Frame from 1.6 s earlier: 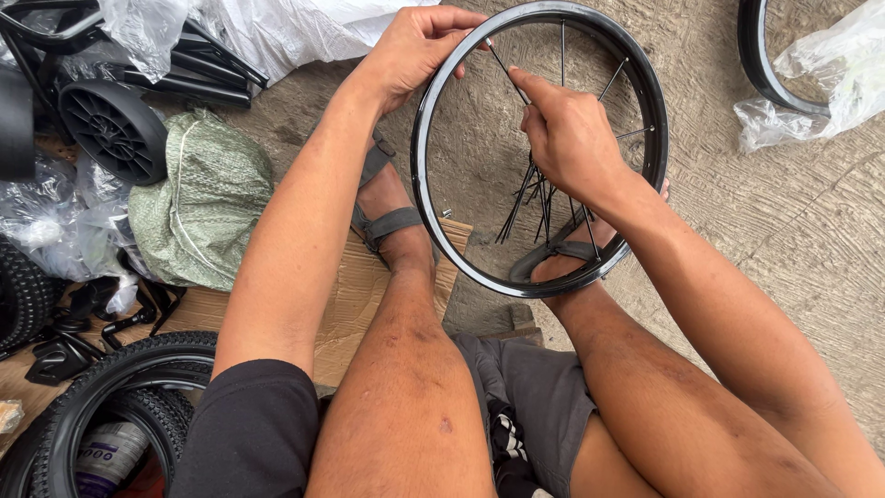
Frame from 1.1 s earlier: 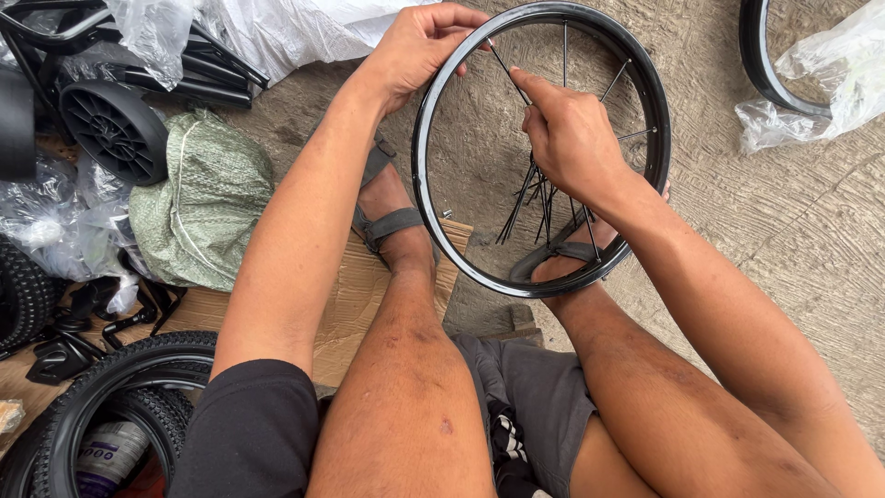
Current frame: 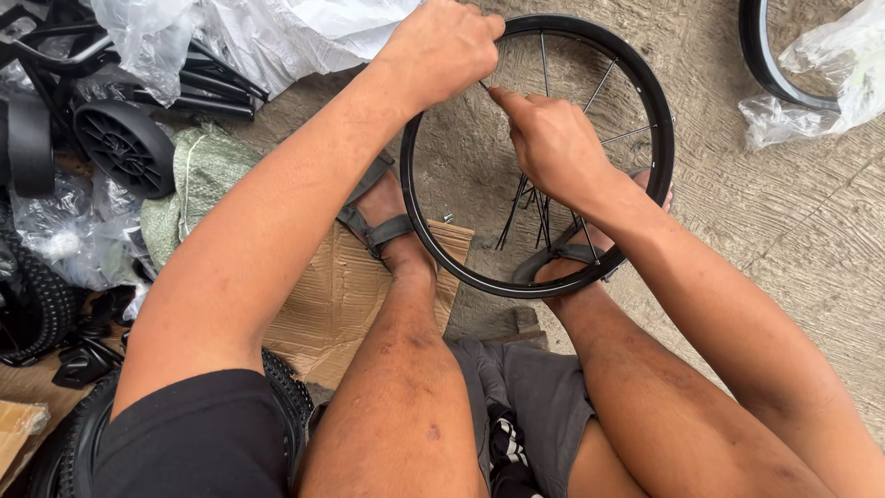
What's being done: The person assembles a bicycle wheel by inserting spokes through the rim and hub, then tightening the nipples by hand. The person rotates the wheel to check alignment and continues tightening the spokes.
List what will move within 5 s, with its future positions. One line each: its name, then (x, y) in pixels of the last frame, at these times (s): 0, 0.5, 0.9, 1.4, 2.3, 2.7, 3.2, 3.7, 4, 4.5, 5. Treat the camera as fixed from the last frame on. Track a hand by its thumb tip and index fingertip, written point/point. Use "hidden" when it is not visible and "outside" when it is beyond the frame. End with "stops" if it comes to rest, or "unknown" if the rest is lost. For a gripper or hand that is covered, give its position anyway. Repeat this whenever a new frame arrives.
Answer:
black spoked bicycle wheel: (536, 156) (539, 154) (537, 154) (538, 152) (538, 154) (538, 155) (537, 154) (535, 156) (537, 155) (536, 155) (560, 157)
left hand: (473, 56)/(472, 49) (460, 59)/(462, 55) (470, 54)/(470, 51) (473, 54)/(472, 49) (465, 58)/(465, 57) (469, 56)/(470, 49) (459, 60)/(461, 53) (453, 71)/(458, 62) (462, 61)/(463, 59) (446, 79)/(438, 36) (487, 93)/(498, 35)
right hand: (521, 123)/(494, 85) (521, 119)/(492, 82) (518, 120)/(491, 85) (516, 122)/(491, 83) (516, 122)/(491, 85) (516, 122)/(488, 85) (513, 124)/(487, 87) (512, 124)/(486, 90) (513, 128)/(485, 90) (515, 120)/(496, 84) (524, 93)/(512, 78)

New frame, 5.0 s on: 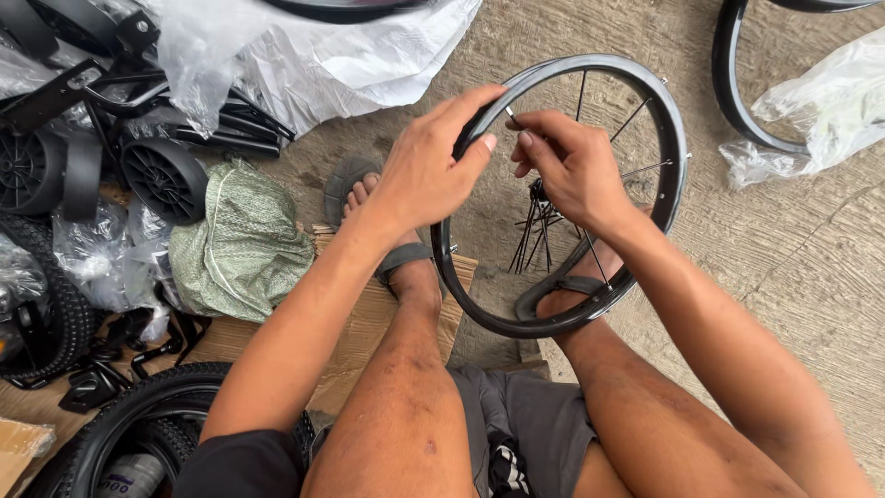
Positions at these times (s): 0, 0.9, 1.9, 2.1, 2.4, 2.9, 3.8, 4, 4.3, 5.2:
black spoked bicycle wheel: (557, 195) (578, 190) (601, 196) (603, 197) (600, 198) (598, 199) (592, 197) (593, 197) (584, 193) (511, 179)
left hand: (490, 138)/(499, 89) (490, 122)/(512, 82) (591, 175)/(594, 162) (590, 179)/(588, 173) (584, 186)/(582, 187) (580, 192)/(588, 180) (565, 190)/(563, 185) (566, 189)/(568, 182) (558, 187)/(555, 188) (475, 159)/(491, 150)
right hand: (523, 138)/(512, 126) (530, 124)/(536, 123) (586, 151)/(587, 129) (584, 149)/(588, 133) (579, 163)/(595, 141) (573, 163)/(580, 139) (567, 166)/(580, 144) (554, 150)/(569, 148) (556, 164)/(560, 145) (592, 192)/(596, 177)

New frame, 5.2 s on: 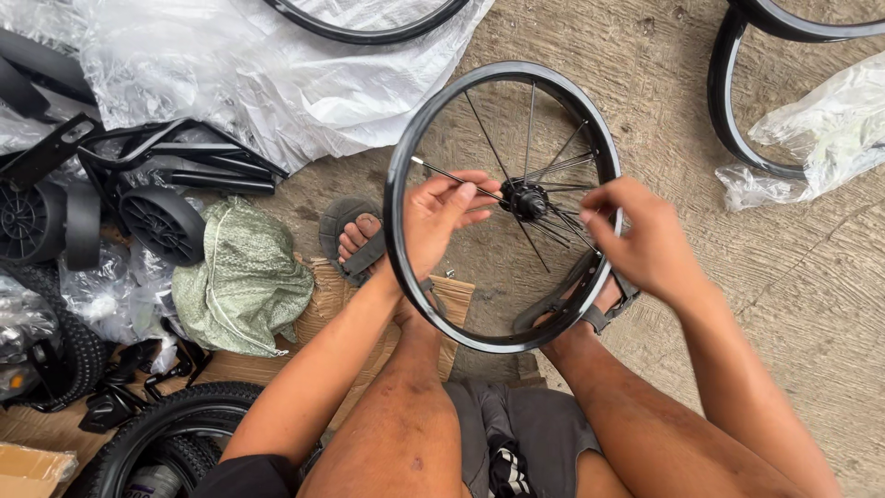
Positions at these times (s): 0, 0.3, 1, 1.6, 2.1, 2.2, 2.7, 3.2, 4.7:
black spoked bicycle wheel: (505, 206) (494, 197) (516, 155) (519, 152) (524, 155) (524, 157) (522, 162) (519, 157) (529, 142)
left hand: (468, 188)/(484, 176) (429, 180)/(449, 170) (493, 206)/(486, 169) (521, 177)/(512, 167) (522, 180)/(507, 164) (523, 182)/(509, 168) (523, 198)/(507, 176) (509, 180)/(508, 155) (529, 172)/(524, 163)
right hand: (585, 218)/(589, 203) (549, 231)/(554, 209) (575, 211)/(565, 188) (585, 205)/(570, 179) (592, 203)/(576, 181) (591, 206)/(577, 184) (588, 213)/(572, 191) (587, 203)/(570, 184) (515, 224)/(513, 211)

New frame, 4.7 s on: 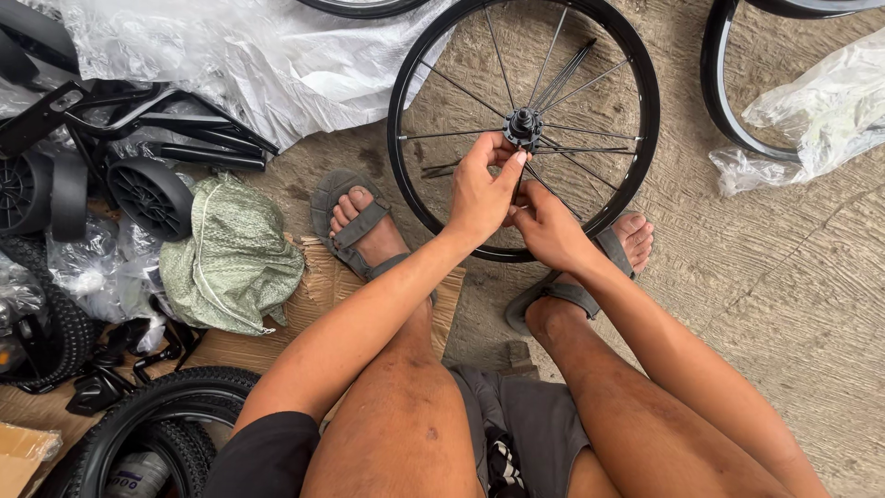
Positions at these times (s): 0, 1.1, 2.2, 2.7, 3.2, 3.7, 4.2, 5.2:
black spoked bicycle wheel: (523, 126) (522, 127) (511, 155) (521, 158) (513, 156) (509, 155) (500, 157) (496, 150)
left hand: (522, 155)/(518, 147) (518, 158)/(508, 151) (505, 180)/(498, 169) (498, 185)/(497, 164) (505, 189)/(492, 172) (506, 186)/(500, 172) (505, 189)/(493, 187) (499, 181)/(482, 183)
right hand: (508, 209)/(507, 197) (556, 218)/(553, 211) (617, 94)/(615, 102) (652, 122)/(648, 113) (641, 131)/(643, 113) (637, 130)/(638, 114) (621, 145)/(622, 129) (613, 138)/(617, 119)

